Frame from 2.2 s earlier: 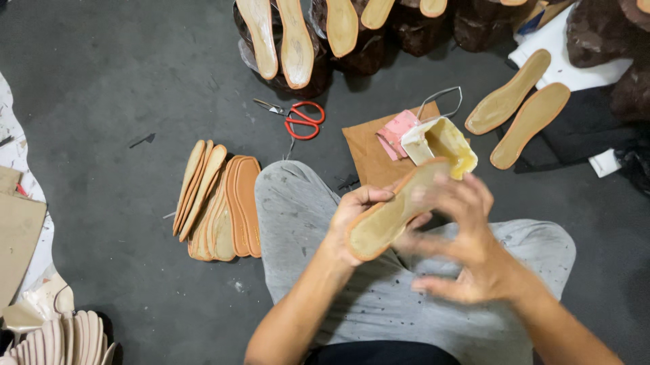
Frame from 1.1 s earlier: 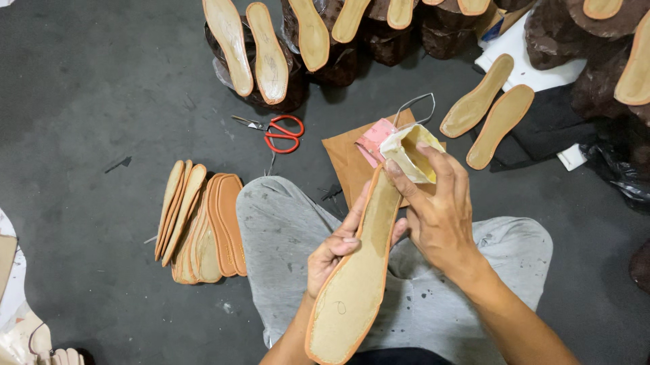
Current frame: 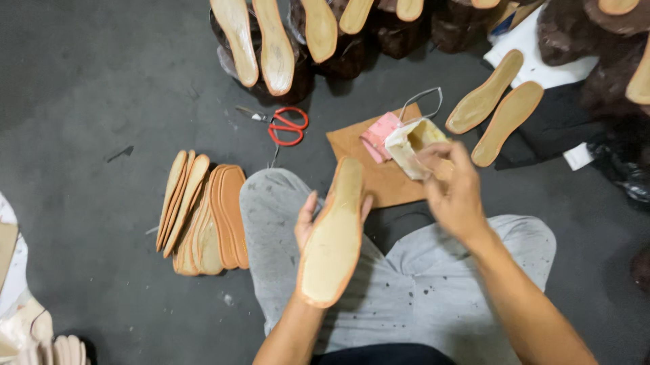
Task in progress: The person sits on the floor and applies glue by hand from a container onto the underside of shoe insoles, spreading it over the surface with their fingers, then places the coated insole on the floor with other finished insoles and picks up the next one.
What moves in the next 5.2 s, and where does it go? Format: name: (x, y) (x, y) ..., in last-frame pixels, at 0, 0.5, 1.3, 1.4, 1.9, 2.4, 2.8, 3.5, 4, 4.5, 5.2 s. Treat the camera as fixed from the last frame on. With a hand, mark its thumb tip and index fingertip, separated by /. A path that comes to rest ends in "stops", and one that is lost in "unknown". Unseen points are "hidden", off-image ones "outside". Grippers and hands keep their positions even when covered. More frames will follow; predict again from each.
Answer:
tan insole with orange edge: (334, 233) (341, 234) (376, 214) (387, 221) (375, 208) (356, 207) (374, 206) (344, 184) (342, 178) (344, 176) (382, 191)
left hand: (312, 194)/(349, 175) (322, 219)/(346, 188) (332, 195)/(378, 167) (338, 197)/(385, 171) (330, 189)/(379, 160) (336, 197)/(355, 158) (328, 214)/(375, 157) (310, 198)/(342, 146) (315, 187)/(341, 135) (319, 188)/(334, 137) (351, 205)/(373, 153)
right hand: (422, 183)/(410, 163) (434, 151)/(439, 153) (416, 234)/(379, 213) (422, 214)/(388, 187) (385, 244)/(348, 240) (395, 270)/(343, 278) (424, 200)/(402, 169) (396, 239)/(361, 219) (392, 232)/(354, 214) (398, 240)/(358, 227) (423, 208)/(428, 175)

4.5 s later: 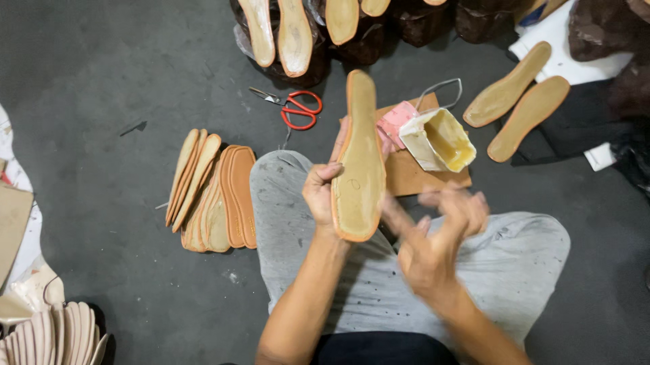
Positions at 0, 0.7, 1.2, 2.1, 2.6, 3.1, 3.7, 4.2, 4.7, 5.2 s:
tan insole with orange edge: (360, 157) (396, 175) (536, 166) (544, 149) stops
tan insole with orange edge: (242, 197) (242, 197) (242, 197) (235, 186) (212, 175) (285, 201) (359, 194) (378, 182) (396, 192) (386, 217)
left hand: (332, 171)/(350, 121) (363, 190)/(388, 139) (335, 176)/(329, 138) (253, 204)/(230, 187) (213, 188)/(200, 175) (271, 205)/(287, 169) (324, 179)/(355, 159) (337, 165)/(386, 143) (371, 185)/(400, 156) (373, 188)/(410, 191)
right hand: (408, 229)/(369, 212) (436, 197)/(443, 164) (553, 159)/(582, 152) (539, 153)/(540, 150) (500, 154)/(524, 128) (429, 154)/(441, 133) (470, 183)/(445, 178) (391, 295)/(375, 224) (388, 287)/(364, 239) (413, 258)/(409, 208)

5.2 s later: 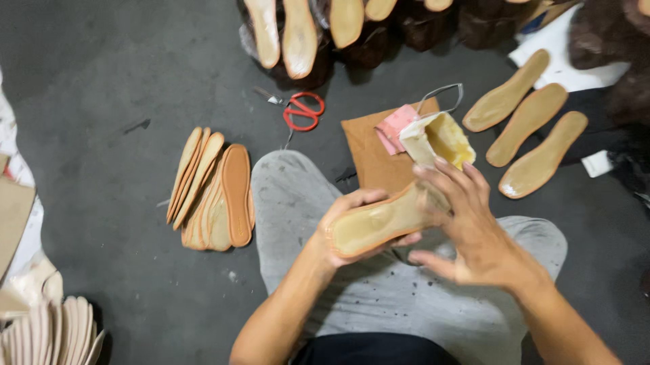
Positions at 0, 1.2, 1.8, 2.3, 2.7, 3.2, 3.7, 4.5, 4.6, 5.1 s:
tan insole with orange edge: (388, 219) (376, 257) (354, 249) (378, 223) (395, 206) (402, 216) (390, 216) (364, 204) (374, 218) (390, 249)
left hand: (376, 189)/(413, 193) (343, 190)/(400, 166) (337, 202)/(373, 189) (354, 205)/(380, 179) (352, 186)/(399, 164) (355, 185)/(413, 170) (371, 195)/(399, 171) (320, 178)/(337, 143) (338, 181)/(353, 149) (374, 209)/(399, 171)
right hand: (415, 258)/(413, 209) (425, 208)/(394, 181) (436, 156)/(443, 143) (453, 182)/(443, 187) (393, 287)/(388, 209) (404, 260)/(383, 207) (383, 292)/(359, 253) (390, 258)/(429, 184) (405, 240)/(424, 179) (418, 198)/(403, 159)

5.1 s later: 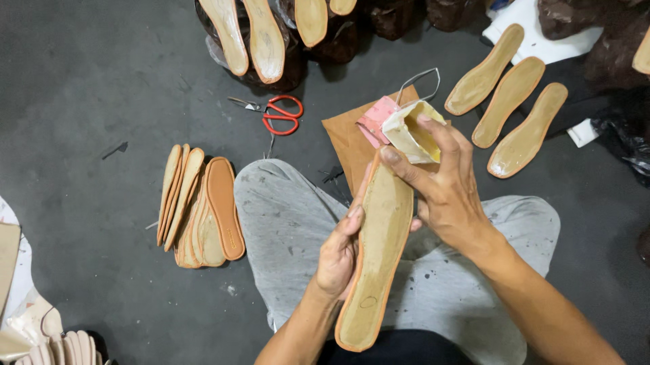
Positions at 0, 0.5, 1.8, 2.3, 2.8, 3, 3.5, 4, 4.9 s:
tan insole with orange edge: (378, 248) (367, 238) (451, 215) (570, 149) stops
tan insole with orange edge: (224, 208) (224, 208) (224, 208) (224, 208) (224, 208) (204, 198) (171, 207) (248, 217) (375, 193)
left hand: (356, 210)/(379, 167) (316, 187)/(371, 164) (388, 192)/(395, 160) (183, 182)/(186, 161) (229, 208)/(212, 196) (238, 210)/(215, 192) (199, 221)/(173, 203) (236, 236)/(257, 181) (335, 178)/(377, 149)
right hand: (403, 191)/(380, 155) (397, 202)/(352, 198) (481, 212)/(503, 184) (610, 134)/outside (532, 157)/(573, 131) (522, 161)/(548, 134) (462, 156)/(475, 127) (416, 142)/(427, 139) (412, 250)/(378, 206)

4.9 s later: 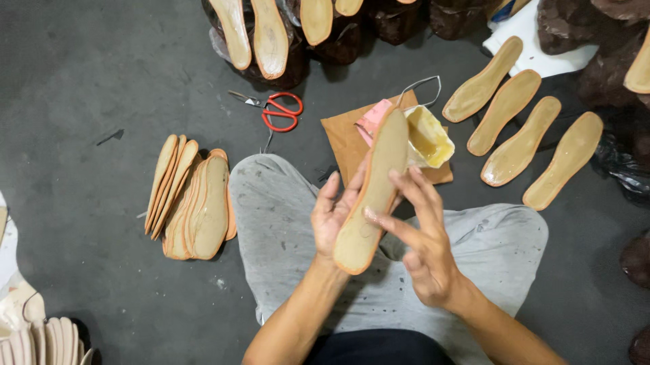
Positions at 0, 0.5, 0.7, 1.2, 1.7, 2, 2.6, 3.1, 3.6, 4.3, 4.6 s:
tan insole with orange edge: (374, 193) (384, 189) (382, 187) (377, 204) (354, 192) (346, 234) (366, 252) (335, 232) (340, 227) (379, 210) (381, 211)
left hand: (333, 177)/(377, 151) (339, 173)/(387, 151) (343, 176)/(383, 149) (365, 196)/(393, 165) (319, 178)/(336, 144) (329, 195)/(351, 161) (345, 210)/(382, 164) (320, 191)/(356, 174) (319, 208)/(346, 179) (329, 187)/(377, 162) (331, 185)/(385, 163)
right hand: (407, 252)/(375, 207) (391, 252)/(371, 199) (379, 273)/(355, 224) (369, 290)/(348, 263) (375, 251)/(424, 167) (408, 217)/(403, 172) (416, 199)/(381, 172) (409, 179)/(397, 160) (435, 145)/(440, 146) (392, 259)/(376, 197) (383, 263)/(362, 211)

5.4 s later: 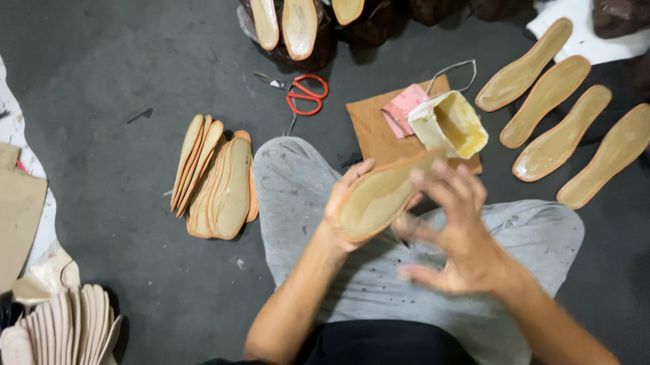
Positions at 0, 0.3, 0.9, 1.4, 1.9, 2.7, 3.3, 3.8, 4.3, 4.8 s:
tan insole with orange edge: (388, 198) (366, 180) (387, 237) (378, 226) (364, 214) (448, 229) (634, 223) (612, 207) stops
tan insole with orange edge: (234, 190) (234, 190) (234, 190) (234, 190) (234, 190) (234, 190) hidden hidden (194, 174) (255, 237)
left hand: (365, 164)/(406, 160) (312, 155)/(360, 124) (370, 198)/(388, 145) (336, 172)/(386, 145) (325, 159)/(372, 132) (395, 179)/(403, 146) (228, 138)/(218, 122) (241, 191)/(237, 169) (213, 181)/(203, 162) (207, 211)/(255, 161)
right hand: (405, 271)/(397, 226) (397, 233)/(442, 149) (431, 169)/(408, 129) (408, 182)/(378, 166) (409, 223)/(358, 218) (480, 213)/(494, 175) outside (541, 180)/(603, 158) (503, 167)/(538, 131) (461, 143)/(471, 119)

